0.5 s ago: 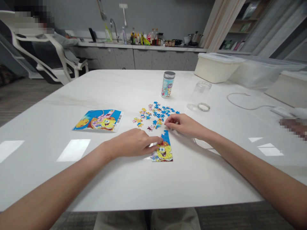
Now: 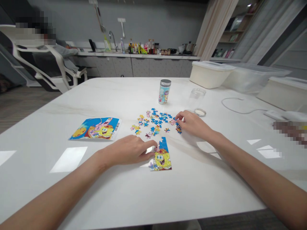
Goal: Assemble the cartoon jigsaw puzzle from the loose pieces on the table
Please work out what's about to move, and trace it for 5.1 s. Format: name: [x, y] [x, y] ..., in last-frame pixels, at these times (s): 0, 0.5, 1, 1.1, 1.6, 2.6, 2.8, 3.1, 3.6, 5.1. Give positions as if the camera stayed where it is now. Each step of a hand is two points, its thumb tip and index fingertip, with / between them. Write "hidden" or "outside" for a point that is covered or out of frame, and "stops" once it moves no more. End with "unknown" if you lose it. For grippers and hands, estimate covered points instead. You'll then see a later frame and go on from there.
blue and pink puzzle piece with cartoon eyes: hidden hidden hidden hidden hidden hidden hidden hidden [176, 121] [159, 134]
left hand: [154, 152]/[154, 149] [150, 151]/[151, 152] [151, 151]/[150, 152] [150, 151]/[150, 152] [149, 151]/[149, 150] [144, 137]/[143, 138] [143, 135]/[141, 137] [140, 134]/[140, 134] [139, 134]/[139, 135] [154, 135]/[153, 141]
right hand: [178, 121]/[176, 121] [181, 120]/[179, 121] [184, 120]/[180, 121] [183, 120]/[180, 122] [179, 123]/[177, 123] [173, 126]/[174, 124] [176, 124]/[175, 124] [180, 124]/[175, 124] [180, 124]/[175, 127] [164, 131]/[160, 134]

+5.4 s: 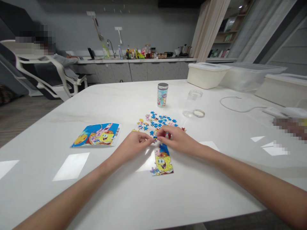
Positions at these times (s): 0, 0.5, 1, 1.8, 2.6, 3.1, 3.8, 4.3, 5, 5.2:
pink puzzle piece with dark red mouth: hidden hidden hidden hidden hidden hidden hidden [143, 138] [154, 145] [155, 147]
left hand: [153, 139]/[154, 145] [153, 142]/[151, 144] [153, 144]/[152, 144] [154, 144]/[154, 146] [152, 145]/[153, 147] [151, 144]/[152, 148] [147, 141]/[147, 143] [139, 135]/[140, 136] [151, 144]/[149, 147] [153, 146]/[152, 149]
right hand: [158, 138]/[158, 140] [165, 134]/[160, 137] [171, 128]/[166, 131] [170, 129]/[166, 132] [171, 128]/[168, 130] [183, 126]/[179, 125] [182, 125]/[178, 124] [183, 125]/[178, 125] [172, 137]/[164, 140] [159, 144]/[158, 144]

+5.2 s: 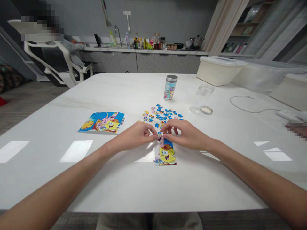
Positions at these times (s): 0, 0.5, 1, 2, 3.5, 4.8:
left hand: [158, 137]/[155, 140] [159, 134]/[158, 135] [161, 138]/[160, 137] [161, 138]/[158, 139] [161, 138]/[159, 140] [161, 141]/[161, 143]
right hand: [164, 135]/[163, 135] [161, 137]/[164, 135] [161, 137]/[163, 135] [162, 138]/[164, 136] [170, 149]/[180, 145] [170, 149]/[180, 146]

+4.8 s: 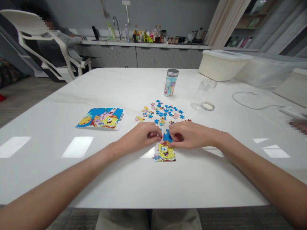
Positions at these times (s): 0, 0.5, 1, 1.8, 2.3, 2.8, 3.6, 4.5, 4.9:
red patterned puzzle piece: [189, 120] [189, 120] [189, 120] [189, 120] [189, 120] [189, 120] [189, 121] [182, 120] [181, 119]
left hand: [160, 138]/[161, 139] [155, 136]/[161, 138] [155, 136]/[159, 137] [158, 132]/[160, 131] [157, 133]/[159, 132] [156, 134]/[159, 134] [152, 141]/[144, 147] [150, 143]/[144, 149] [149, 144]/[142, 149]
right hand: [169, 146]/[180, 142] [169, 147]/[181, 142] [168, 147]/[181, 142] [169, 147]/[181, 142] [169, 147]/[181, 142] [169, 146]/[181, 143] [192, 116]/[188, 118] [182, 126]/[180, 125] [181, 127]/[181, 126]

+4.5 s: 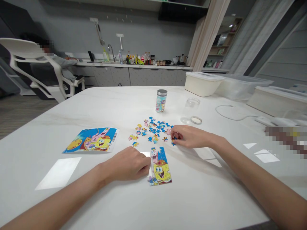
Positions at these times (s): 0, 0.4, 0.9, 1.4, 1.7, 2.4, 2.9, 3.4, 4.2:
red patterned puzzle piece: [175, 136] [174, 136] [168, 137] [167, 133] stops
right hand: [176, 142]/[174, 141] [175, 143]/[175, 142] [167, 136]/[166, 135] [167, 133]/[166, 130] [167, 134]/[165, 131] [169, 139]/[168, 132] [166, 136]/[167, 132] [166, 132]/[167, 131] [167, 136]/[169, 131]

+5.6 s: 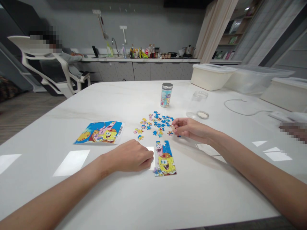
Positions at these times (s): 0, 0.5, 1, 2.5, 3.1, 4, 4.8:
right hand: [174, 133]/[173, 126] [171, 129]/[171, 125] [171, 130]/[170, 127] [172, 131]/[168, 127] [171, 129]/[169, 127] [171, 130]/[173, 126] [170, 127]/[172, 125]

